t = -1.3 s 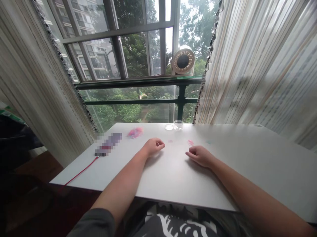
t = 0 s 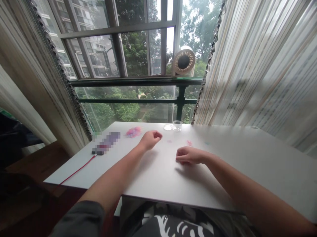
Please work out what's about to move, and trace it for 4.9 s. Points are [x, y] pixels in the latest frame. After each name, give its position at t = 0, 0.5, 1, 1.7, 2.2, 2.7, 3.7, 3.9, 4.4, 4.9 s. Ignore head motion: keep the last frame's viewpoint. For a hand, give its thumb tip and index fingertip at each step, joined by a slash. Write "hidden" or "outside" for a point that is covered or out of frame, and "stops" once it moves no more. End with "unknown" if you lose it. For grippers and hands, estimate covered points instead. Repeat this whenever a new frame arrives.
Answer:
small teal rubber band: [161, 137] [173, 146] [176, 149] [177, 149] [177, 148] [178, 147] [177, 148] [177, 149] [178, 147] [185, 142]
left hand: [161, 138]/[162, 137] [173, 146]/[174, 145] [175, 150]/[177, 149] [176, 151]/[177, 149] [176, 149]/[178, 147] stops
right hand: [177, 161]/[179, 162] [177, 152]/[177, 151] [177, 150]/[178, 150] [177, 151]/[180, 152] [178, 149]/[179, 151] [179, 149]/[180, 151] [178, 150]/[179, 151] [177, 151]/[179, 151] [180, 148]/[179, 150] [186, 143]/[185, 144]

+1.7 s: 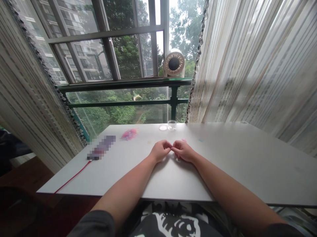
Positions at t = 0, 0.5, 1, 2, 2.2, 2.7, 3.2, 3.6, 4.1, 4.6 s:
small teal rubber band: [171, 148] [172, 147] [172, 146] [171, 147] [171, 147] [172, 146] [179, 141] [204, 139] [204, 139] [201, 139]
right hand: [171, 150]/[174, 150] [173, 148]/[174, 150] [174, 148]/[174, 149] [172, 149]/[173, 149] [172, 150]/[173, 150] [175, 147]/[174, 148] [180, 142]/[179, 142] [207, 138]/[206, 139] [207, 139]/[205, 139] [201, 139]/[201, 139]

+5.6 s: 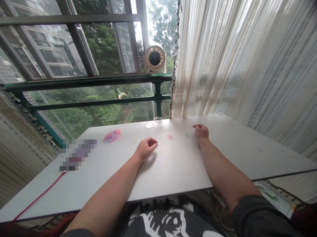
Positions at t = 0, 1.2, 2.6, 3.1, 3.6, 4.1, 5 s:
small teal rubber band: hidden hidden hidden [109, 137] [111, 137] [117, 136] [158, 143]
left hand: [157, 145]/[157, 144] [158, 147]/[158, 146] [115, 143]/[114, 141] [109, 138]/[108, 137] [109, 139]/[111, 136] [117, 137]/[116, 135] [157, 147]/[158, 144]
right hand: [196, 127]/[193, 127] [191, 125]/[190, 130] [164, 146]/[172, 149] [165, 145]/[172, 148] [164, 145]/[171, 148] [164, 145]/[171, 148] [160, 145]/[160, 144]

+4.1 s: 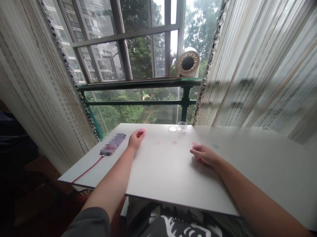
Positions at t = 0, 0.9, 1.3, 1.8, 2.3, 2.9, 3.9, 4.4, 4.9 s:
small teal rubber band: [144, 134] [184, 148] [183, 149] [183, 150] stops
left hand: [145, 134]/[144, 132] [183, 151]/[183, 149] [182, 152]/[181, 148] [181, 153]/[181, 150] [181, 153]/[181, 153] stops
right hand: [190, 151]/[198, 156] [186, 150]/[186, 149] [186, 152]/[185, 150] [186, 152]/[186, 153] stops

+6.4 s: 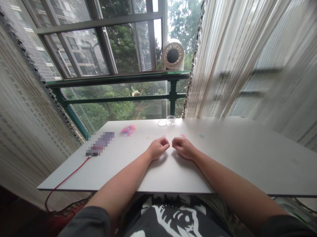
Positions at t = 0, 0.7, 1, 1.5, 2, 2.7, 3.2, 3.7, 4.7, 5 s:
small teal rubber band: [172, 145] [207, 133] [205, 134] [205, 134] [202, 135] [201, 135] [202, 135] [203, 135] hidden hidden
right hand: [174, 147]/[174, 148] [209, 134]/[208, 134] [206, 135]/[205, 135] [208, 135]/[205, 135] [202, 136]/[203, 136] [202, 135]/[202, 134] [203, 135]/[203, 135] [210, 129]/[206, 131] [193, 135]/[191, 137] [189, 138]/[187, 140]

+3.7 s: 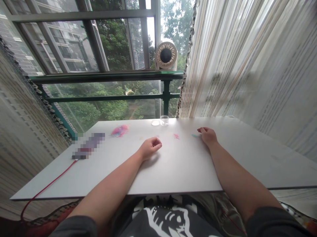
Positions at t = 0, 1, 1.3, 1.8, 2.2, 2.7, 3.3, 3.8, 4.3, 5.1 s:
small yellow rubber band: hidden hidden hidden hidden hidden hidden [125, 132] [135, 136] [140, 138] [144, 142]
left hand: [161, 146]/[161, 146] [161, 146]/[161, 147] [160, 147]/[160, 147] [155, 144]/[155, 144] [122, 140]/[118, 135] [128, 140]/[122, 137] [125, 132]/[124, 130] [135, 136]/[134, 135] [140, 139]/[139, 137] [144, 142]/[142, 140]
right hand: [201, 129]/[197, 131] [185, 135]/[183, 137] [181, 138]/[179, 140] [179, 144]/[178, 148] [179, 144]/[178, 147] stops

